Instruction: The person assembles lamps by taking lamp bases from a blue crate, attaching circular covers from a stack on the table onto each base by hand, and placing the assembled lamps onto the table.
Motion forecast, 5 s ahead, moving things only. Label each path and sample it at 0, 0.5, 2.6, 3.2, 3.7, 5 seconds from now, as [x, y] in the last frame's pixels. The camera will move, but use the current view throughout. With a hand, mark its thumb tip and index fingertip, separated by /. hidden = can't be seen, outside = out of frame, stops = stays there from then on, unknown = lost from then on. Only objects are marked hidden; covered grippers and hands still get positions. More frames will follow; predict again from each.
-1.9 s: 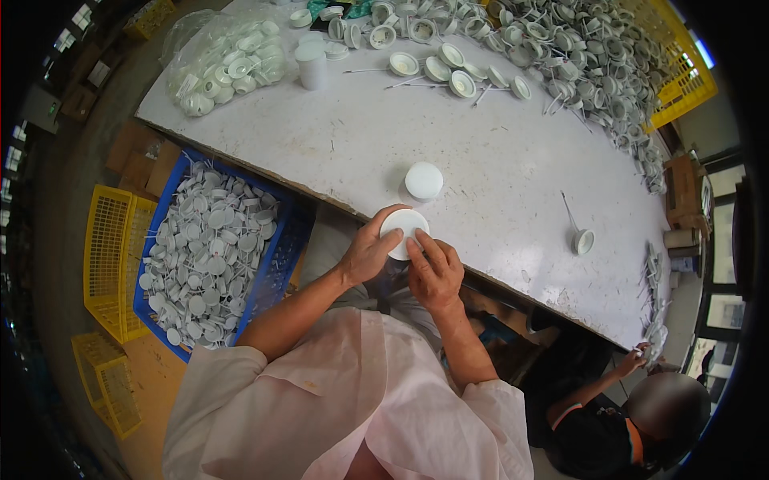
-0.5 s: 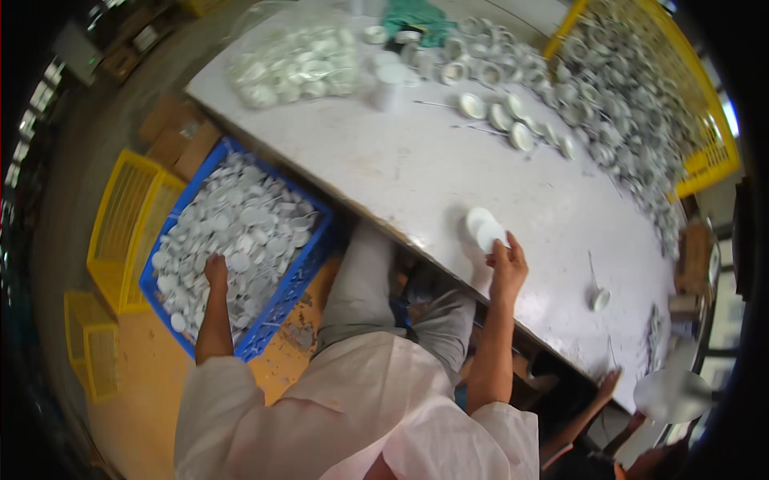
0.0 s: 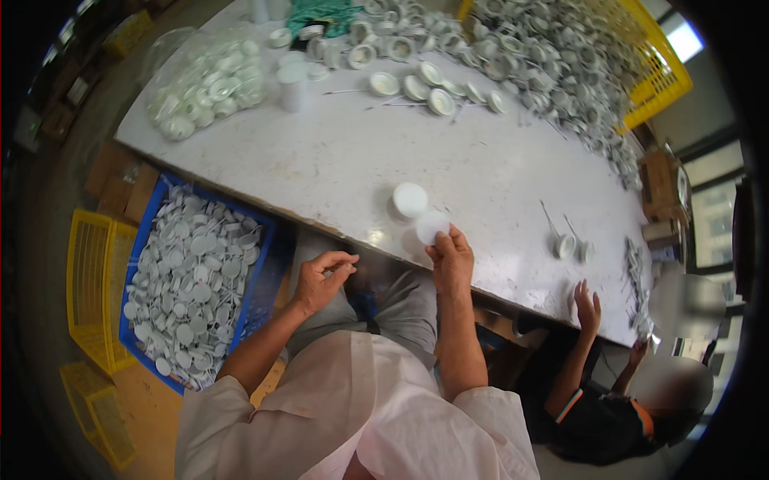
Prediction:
white lamp base with wire: [565, 246] [565, 246] [454, 269] [403, 316] [396, 318] [392, 314]
white circular cover: [433, 228] [549, 252] [509, 294] [436, 311] [400, 315] [393, 313]
left hand: [345, 266]/[349, 259] [415, 284]/[420, 275] [448, 300]/[442, 244] [407, 345]/[404, 288] [396, 345]/[398, 291] [390, 312]/[394, 292]
right hand: [441, 231]/[441, 224] [553, 255]/[550, 256] [524, 291]/[518, 287] [445, 306]/[449, 304] [410, 316]/[416, 313] [397, 311]/[409, 312]

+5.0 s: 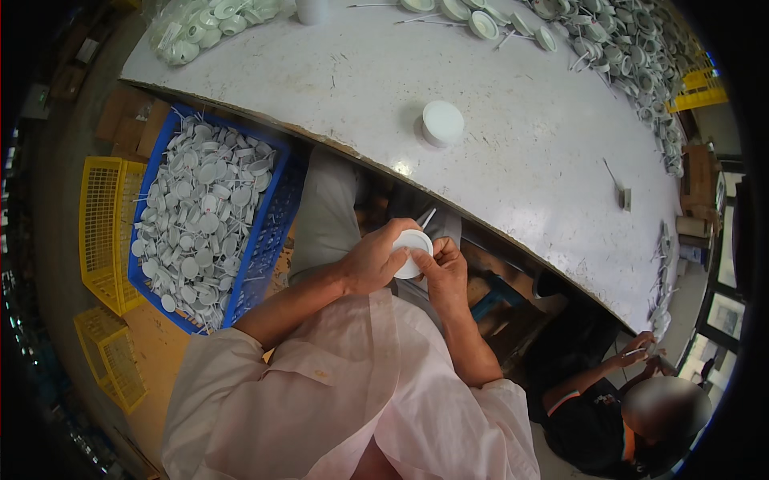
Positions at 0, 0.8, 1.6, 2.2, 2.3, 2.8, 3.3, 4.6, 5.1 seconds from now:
white lamp base with wire: [411, 254] [419, 244] [231, 205] hidden hidden hidden hidden hidden hidden
white circular cover: [412, 253] [419, 244] [232, 204] hidden hidden hidden hidden hidden hidden
white lamp base with wire: [626, 199] [626, 199] [626, 199] [626, 199] [626, 199] [603, 150] [571, 118] [389, 190] [379, 192]
left hand: [409, 251]/[416, 228] [417, 261]/[423, 222] [230, 205]/[233, 196] [211, 254]/[210, 251] [224, 262]/[226, 261] [245, 269]/[246, 266] [263, 256]/[263, 252] [406, 230]/[395, 157] [392, 217]/[386, 166]
right hand: [417, 251]/[430, 255] [425, 245]/[439, 250] [534, 196]/[536, 194] [633, 211]/[644, 223] [632, 201]/[642, 215] [590, 159]/[602, 151] [556, 125]/[575, 111] [445, 182]/[448, 166] [463, 139]/[477, 132]

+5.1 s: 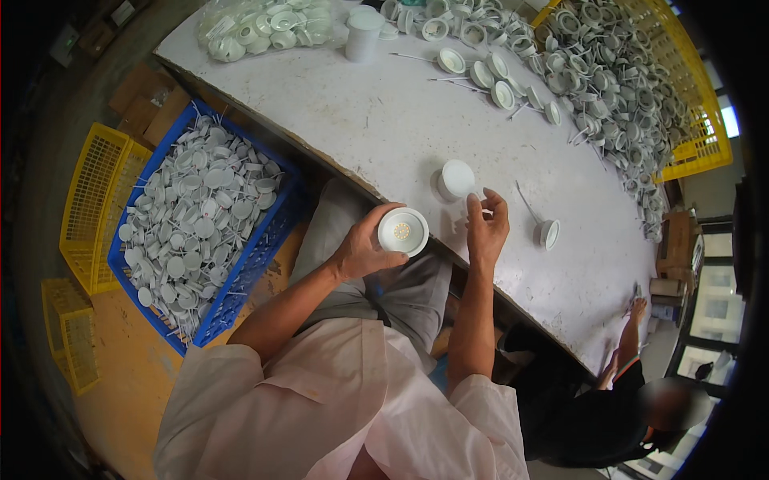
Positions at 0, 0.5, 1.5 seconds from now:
white lamp base with wire: [402, 232] [397, 240] [412, 245]
white circular cover: [458, 178] [458, 180] [472, 241]
right hand: [473, 197]/[484, 193] [471, 185]/[470, 205] [468, 253]/[468, 246]

